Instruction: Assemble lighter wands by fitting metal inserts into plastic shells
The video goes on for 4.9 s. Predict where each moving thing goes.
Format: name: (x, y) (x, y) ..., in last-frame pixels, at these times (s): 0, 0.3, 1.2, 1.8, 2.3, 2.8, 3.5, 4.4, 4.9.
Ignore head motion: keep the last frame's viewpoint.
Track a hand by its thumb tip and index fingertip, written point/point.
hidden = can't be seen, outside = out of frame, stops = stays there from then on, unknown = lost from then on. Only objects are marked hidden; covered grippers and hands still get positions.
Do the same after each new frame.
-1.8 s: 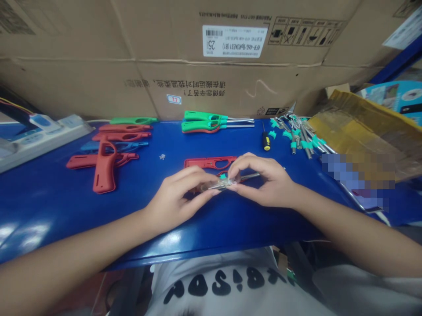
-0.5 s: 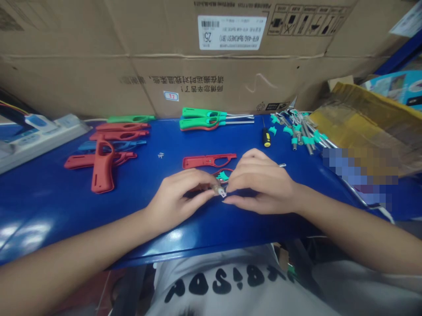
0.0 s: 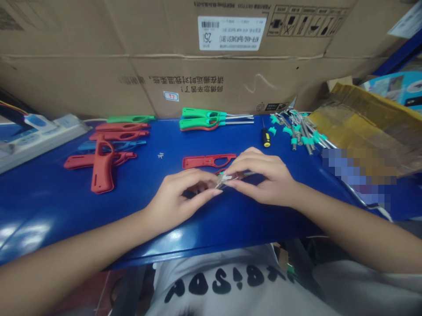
small clear and metal lighter insert: (221, 181) (221, 180) (220, 188) (220, 191) (222, 181) (220, 179) (220, 182) stops
right hand: (228, 184)/(227, 179) (227, 183)/(224, 175) (233, 186)/(228, 187) (231, 190)/(229, 193) (231, 174)/(232, 175) (229, 180)/(230, 181) (231, 178)/(230, 180) (226, 182)/(227, 183) (227, 184)/(228, 185)

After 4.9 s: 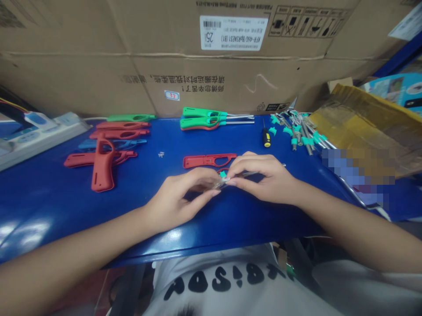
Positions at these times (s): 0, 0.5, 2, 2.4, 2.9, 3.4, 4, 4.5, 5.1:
small clear and metal lighter insert: (221, 183) (222, 183) (228, 192) (229, 194) (227, 194) (221, 182) (220, 178) (211, 173) (213, 173)
left hand: (216, 195)/(222, 181) (216, 196)/(222, 179) (213, 204)/(230, 196) (215, 205)/(229, 198) (218, 207)/(225, 191) (219, 196)/(219, 167) (216, 186)/(220, 163) (211, 178)/(215, 170) (213, 174)/(215, 174)
right hand: (228, 183)/(229, 184) (230, 184)/(229, 185) (237, 191)/(232, 193) (234, 198)/(234, 195) (232, 188)/(235, 189) (229, 181)/(229, 184) (230, 175)/(226, 178) (233, 181)/(229, 178) (227, 186)/(226, 188)

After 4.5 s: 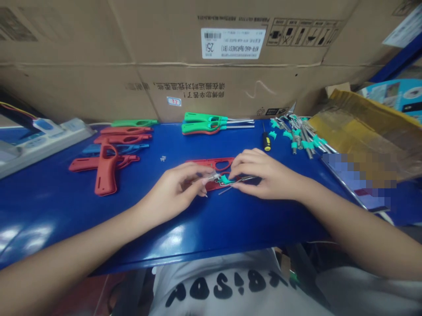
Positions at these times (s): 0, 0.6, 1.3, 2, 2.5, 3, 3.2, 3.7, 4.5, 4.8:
left hand: (212, 182)/(216, 174) (214, 178)/(216, 178) (216, 183)/(218, 180) (216, 184)/(218, 181) (219, 188)/(219, 185) (220, 187)/(222, 183) stops
right hand: (234, 185)/(230, 182) (228, 190)/(227, 192) (229, 183)/(221, 182) (227, 180)/(221, 181) (226, 181)/(228, 187) (223, 180)/(228, 184) (225, 178)/(229, 179) stops

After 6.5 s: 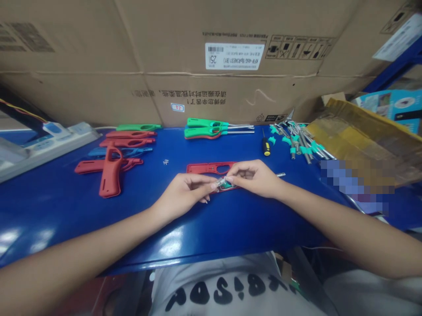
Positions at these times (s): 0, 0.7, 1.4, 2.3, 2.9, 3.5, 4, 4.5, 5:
small clear and metal lighter insert: (220, 183) (213, 188) (211, 189) (212, 189) (212, 189) (212, 188) (212, 189) (213, 189) hidden
left hand: (219, 186)/(221, 182) (210, 192)/(213, 189) (208, 193)/(208, 193) (208, 194)/(209, 192) (206, 194)/(210, 192) (207, 192)/(211, 193) (208, 191)/(213, 191) (209, 189)/(212, 185) (212, 199)/(226, 189)
right hand: (225, 181)/(227, 181) (228, 175)/(225, 173) (232, 200)/(213, 191) (232, 193)/(218, 183) (232, 187)/(230, 187) (231, 192)/(216, 184) (233, 199)/(215, 190) (237, 185)/(229, 184) (235, 185)/(234, 187)

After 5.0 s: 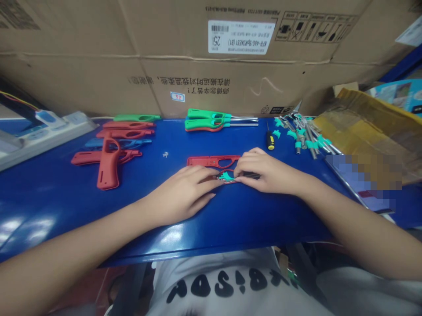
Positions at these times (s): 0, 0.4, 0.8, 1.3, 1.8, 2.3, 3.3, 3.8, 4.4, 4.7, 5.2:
red plastic shell cover half: (212, 162) (212, 162) (220, 157) (219, 173) (218, 178) (218, 178) (218, 175) (220, 174) (221, 174) (219, 183) (220, 171)
red shell half with metal wand and green trigger: (223, 178) (224, 179) (224, 179) (223, 182) (219, 182) (219, 182) (218, 179) (220, 177) (221, 177) (219, 186) (220, 174)
left hand: (213, 193)/(227, 184) (210, 189)/(227, 183) (208, 184)/(223, 176) (209, 183)/(212, 169) (209, 186)/(211, 178) (209, 186)/(207, 180) (206, 184)/(209, 174) (208, 180)/(210, 175) (213, 184)/(212, 166) (218, 193)/(213, 183) (211, 181)/(209, 173)
right hand: (237, 179)/(236, 181) (242, 164)/(228, 164) (239, 161)/(239, 161) (235, 176)/(226, 161) (232, 184)/(223, 169) (230, 185)/(224, 171) (231, 179)/(227, 170) (231, 180)/(233, 175) (236, 171)/(237, 178) (232, 186)/(221, 182) (245, 168)/(247, 172)

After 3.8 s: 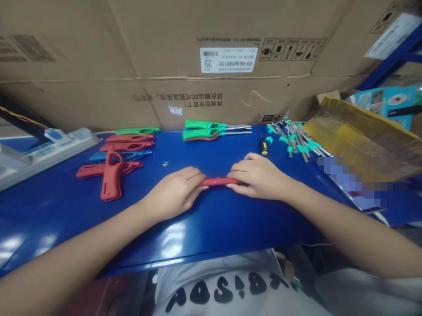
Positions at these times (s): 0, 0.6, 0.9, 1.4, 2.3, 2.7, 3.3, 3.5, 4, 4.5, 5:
red plastic shell cover half: (216, 181) (217, 181) (215, 189) (216, 178) (213, 178) (212, 180) (214, 180) (216, 180) (224, 184) (217, 195) (220, 193)
red shell half with metal wand and green trigger: (217, 183) (218, 183) (217, 192) (218, 180) (214, 180) (214, 183) (216, 183) (218, 183) (226, 187) (220, 197) (224, 195)
black and yellow screwdriver: (263, 146) (263, 146) (263, 146) (263, 146) (263, 146) (263, 146) (263, 146) (263, 143) (264, 137) (193, 164) (190, 156)
left hand: (206, 187)/(208, 182) (210, 190)/(209, 174) (215, 199)/(211, 190) (209, 187)/(207, 180) (203, 183)/(207, 175) (207, 189)/(207, 187) (206, 188)/(209, 174) (205, 188)/(209, 176) (210, 196)/(217, 182) (217, 205)/(222, 192) (217, 204)/(224, 189)
right hand: (228, 186)/(229, 181) (231, 177)/(234, 184) (229, 192)/(219, 188) (240, 174)/(243, 177) (236, 176)/(233, 173) (237, 176)/(233, 175) (243, 176)/(244, 175) (246, 162)/(249, 157) (256, 139)/(250, 136) (192, 169)/(183, 165) (190, 158)/(184, 154)

